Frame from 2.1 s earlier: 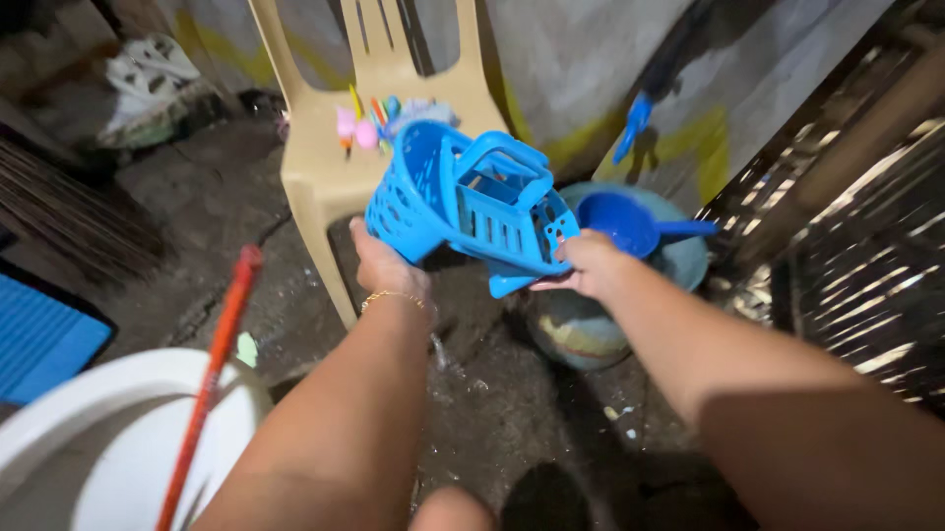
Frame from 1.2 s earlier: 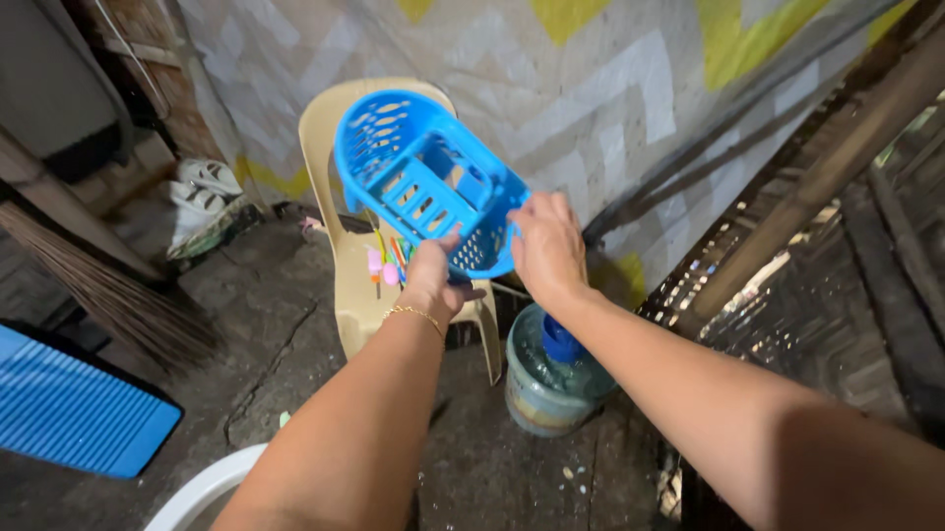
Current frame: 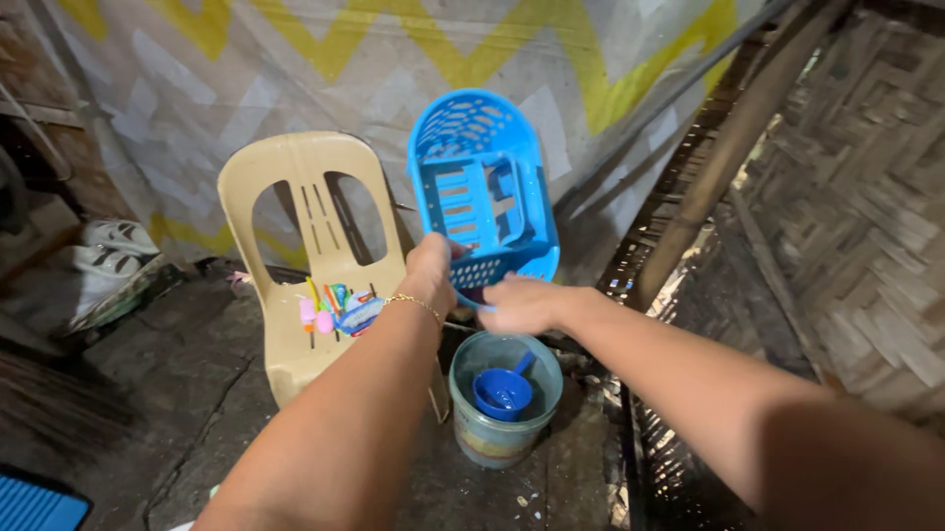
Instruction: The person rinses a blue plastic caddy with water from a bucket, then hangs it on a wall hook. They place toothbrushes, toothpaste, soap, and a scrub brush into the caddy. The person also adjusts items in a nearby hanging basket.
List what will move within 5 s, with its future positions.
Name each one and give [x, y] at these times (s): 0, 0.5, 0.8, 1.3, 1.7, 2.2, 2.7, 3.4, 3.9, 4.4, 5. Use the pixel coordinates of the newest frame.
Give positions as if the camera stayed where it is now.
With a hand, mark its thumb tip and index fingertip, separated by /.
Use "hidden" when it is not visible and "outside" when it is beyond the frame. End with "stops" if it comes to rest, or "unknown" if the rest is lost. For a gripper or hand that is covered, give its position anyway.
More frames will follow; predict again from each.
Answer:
light blue plastic caddy: [481, 198] [542, 196] [565, 212] [559, 199] [560, 199] [562, 198] [561, 204] [559, 198] [561, 206] [581, 227] [591, 214]
left hand: [460, 246]/[468, 242] [486, 260]/[485, 221] [495, 271]/[495, 235] [495, 269]/[494, 248] [498, 270]/[492, 246] [504, 269]/[504, 243] [516, 281]/[520, 256] [506, 285]/[504, 258] [487, 258]/[475, 270] [512, 287]/[511, 287] [508, 282]/[513, 285]
right hand: [486, 315]/[495, 312] [517, 314]/[522, 310] [519, 306]/[532, 300] [521, 303]/[539, 277] [503, 307]/[505, 314] [524, 303]/[519, 301] [539, 311]/[517, 284] [517, 314]/[514, 293] [561, 318]/[558, 317] [540, 347]/[525, 335] [523, 344]/[505, 302]

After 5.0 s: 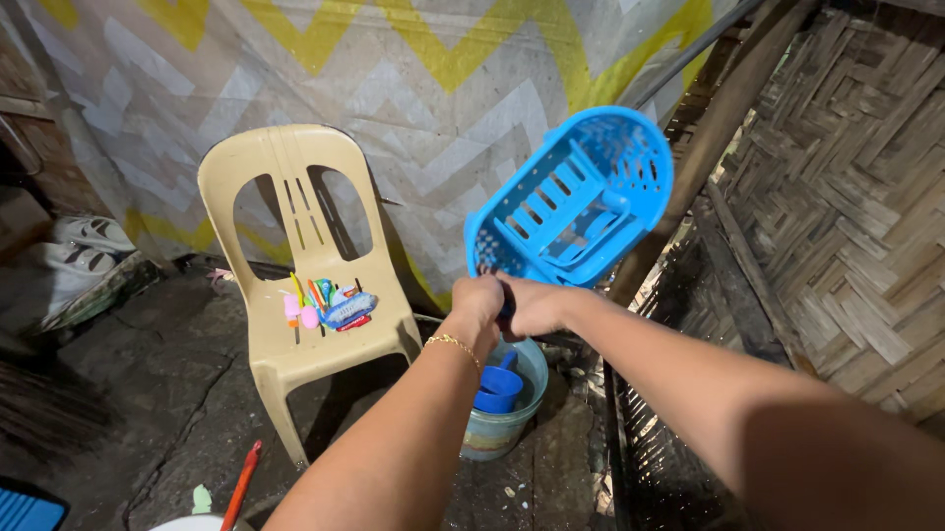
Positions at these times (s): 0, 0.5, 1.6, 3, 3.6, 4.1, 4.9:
light blue plastic caddy: [570, 207] [585, 205] [568, 258] [547, 233] [528, 235] [540, 237] [536, 252]
left hand: [490, 275]/[495, 279] [499, 268]/[497, 267] [487, 263]/[473, 225] [475, 239]/[462, 197] [478, 259]/[483, 259] [496, 259]/[488, 256] [502, 223]/[465, 239]
right hand: [506, 336]/[488, 295] [511, 329]/[497, 310] [541, 325]/[531, 312] [543, 276]/[531, 257] [519, 263]/[508, 244] [502, 223]/[502, 202] [537, 198]/[535, 208]

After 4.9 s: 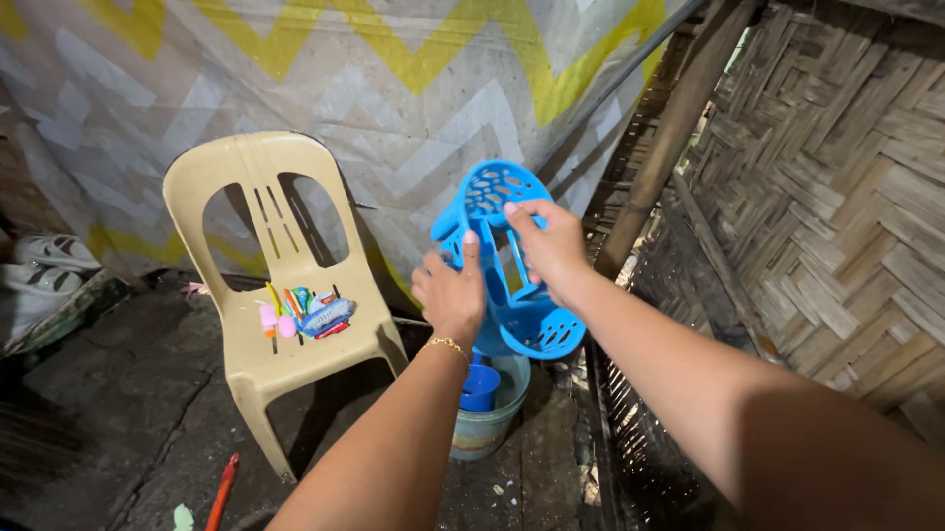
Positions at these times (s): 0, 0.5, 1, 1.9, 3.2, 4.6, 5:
light blue plastic caddy: [511, 263] [523, 267] [534, 275] [556, 260] [550, 274] [540, 336] [542, 361]
left hand: [473, 233]/[437, 251] [526, 257]/[520, 272] [556, 254]/[528, 256] [538, 255]/[494, 273] [513, 254]/[482, 266] [528, 303]/[496, 285] [538, 345]/[520, 313]
right hand: [507, 207]/[506, 216] [584, 208]/[576, 217] [567, 218]/[574, 248] [637, 186]/[604, 216] [570, 184]/[589, 169] [542, 265]/[559, 244] [555, 294]/[584, 275]

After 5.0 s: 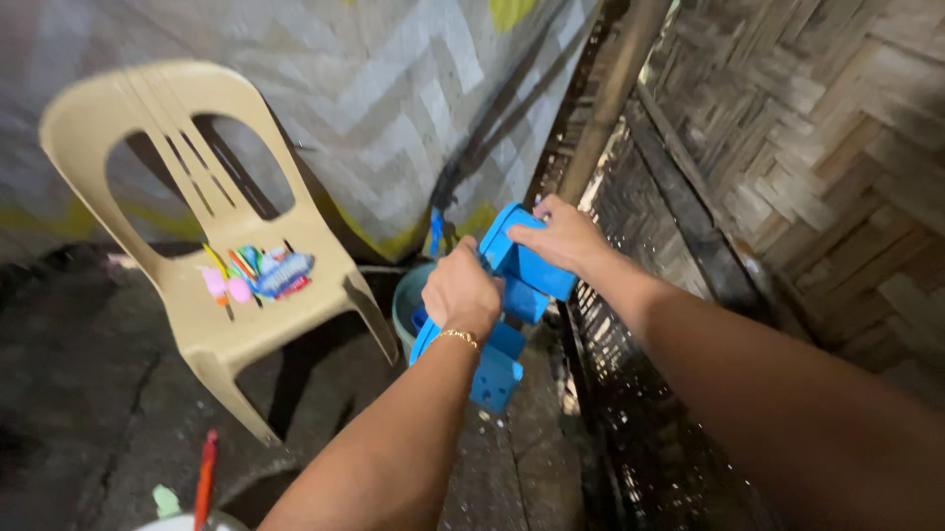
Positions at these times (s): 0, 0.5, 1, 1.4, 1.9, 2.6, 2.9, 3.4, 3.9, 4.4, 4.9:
light blue plastic caddy: [502, 302] [463, 319] [394, 349] [396, 343] [394, 347] [396, 342] [396, 353] [410, 354] [401, 368] [387, 375] [364, 328]
dark blue water dipper: [421, 316] [421, 316] [421, 316] [421, 316] [416, 323] [443, 294] [413, 303] [380, 305] [333, 332] [331, 324] [384, 306]
left hand: [496, 286]/[476, 256] [454, 292]/[428, 288] [381, 317]/[371, 326] [379, 318]/[372, 328] [383, 321]/[371, 329] [391, 328]/[377, 321] [379, 324]/[368, 329] [382, 326]/[375, 336] [383, 327]/[376, 325] [373, 342]/[365, 337] [327, 299]/[334, 311]
right hand: [509, 232]/[538, 213] [503, 303]/[506, 244] [447, 324]/[450, 280] [438, 307]/[442, 279] [460, 280]/[473, 270] [498, 267]/[504, 262] [474, 271]/[474, 264] [431, 260]/[430, 252] [377, 290]/[376, 272] [392, 274]/[394, 264] [373, 275]/[392, 273]

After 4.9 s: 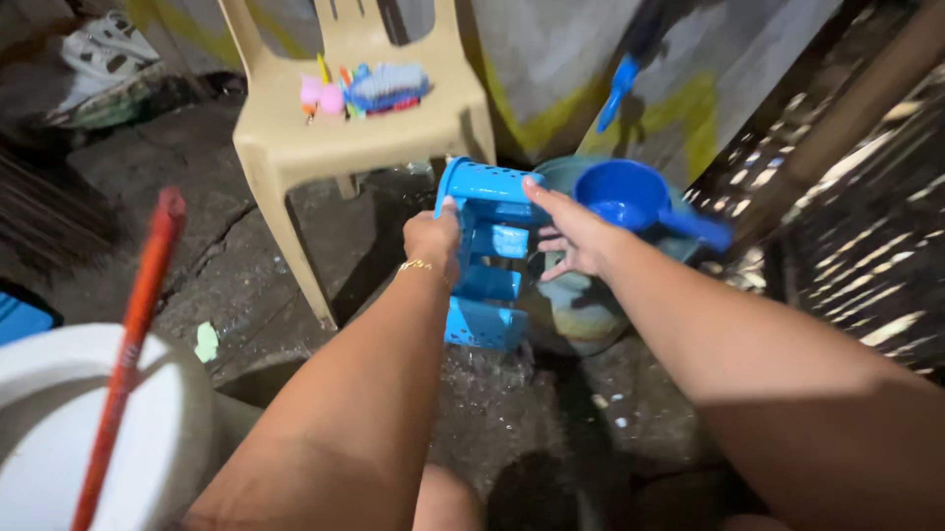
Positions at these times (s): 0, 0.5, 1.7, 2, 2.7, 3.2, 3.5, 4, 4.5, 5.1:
light blue plastic caddy: [484, 254] [453, 176] outside outside hidden hidden hidden hidden hidden hidden
left hand: [452, 200]/[452, 220] [348, 105]/[379, 152] outside outside unknown
right hand: [528, 184]/[539, 194] [520, 187]/[527, 181] outside outside unknown

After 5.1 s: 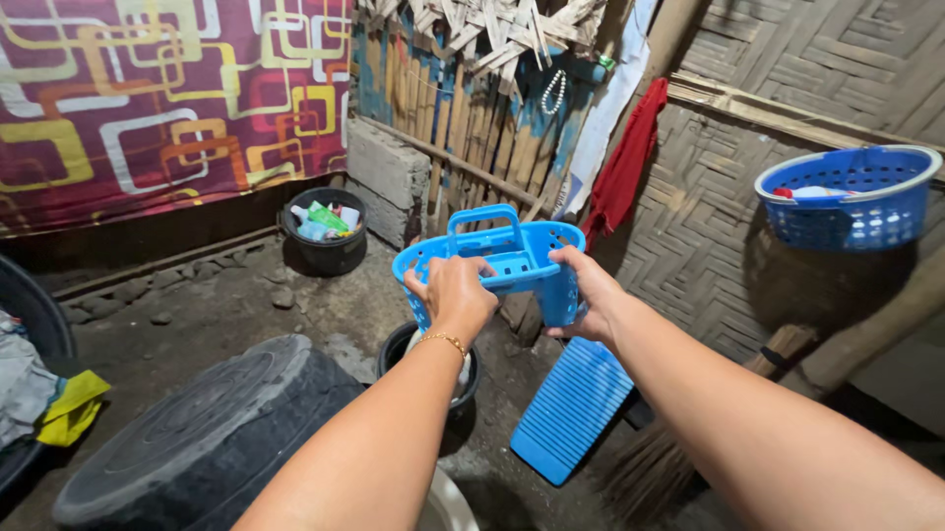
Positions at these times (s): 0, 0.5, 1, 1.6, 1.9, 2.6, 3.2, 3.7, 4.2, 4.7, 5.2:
light blue plastic caddy: [496, 268] [507, 223] [549, 209] [612, 192] [645, 191] [666, 188] [641, 176] [665, 177] [688, 161] [702, 142] [701, 134]
left hand: [484, 301]/[492, 283] [511, 259]/[503, 240] [553, 232]/[543, 225] [610, 213]/[606, 207] [639, 211]/[639, 206] [660, 178]/[656, 190] [600, 176]/[588, 163] [623, 157]/[619, 146] [655, 131]/[645, 132] [679, 117]/[678, 112] [708, 112]/[709, 110]
right hand: [554, 252]/[544, 271] [557, 207]/[543, 224] [585, 196]/[572, 207] [643, 185]/[629, 194] [678, 188]/[668, 193] [701, 181]/[686, 190] [684, 167]/[669, 176] [698, 165]/[699, 151] [716, 140]/[721, 135] [724, 123]/[731, 119] [723, 118]/[727, 113]

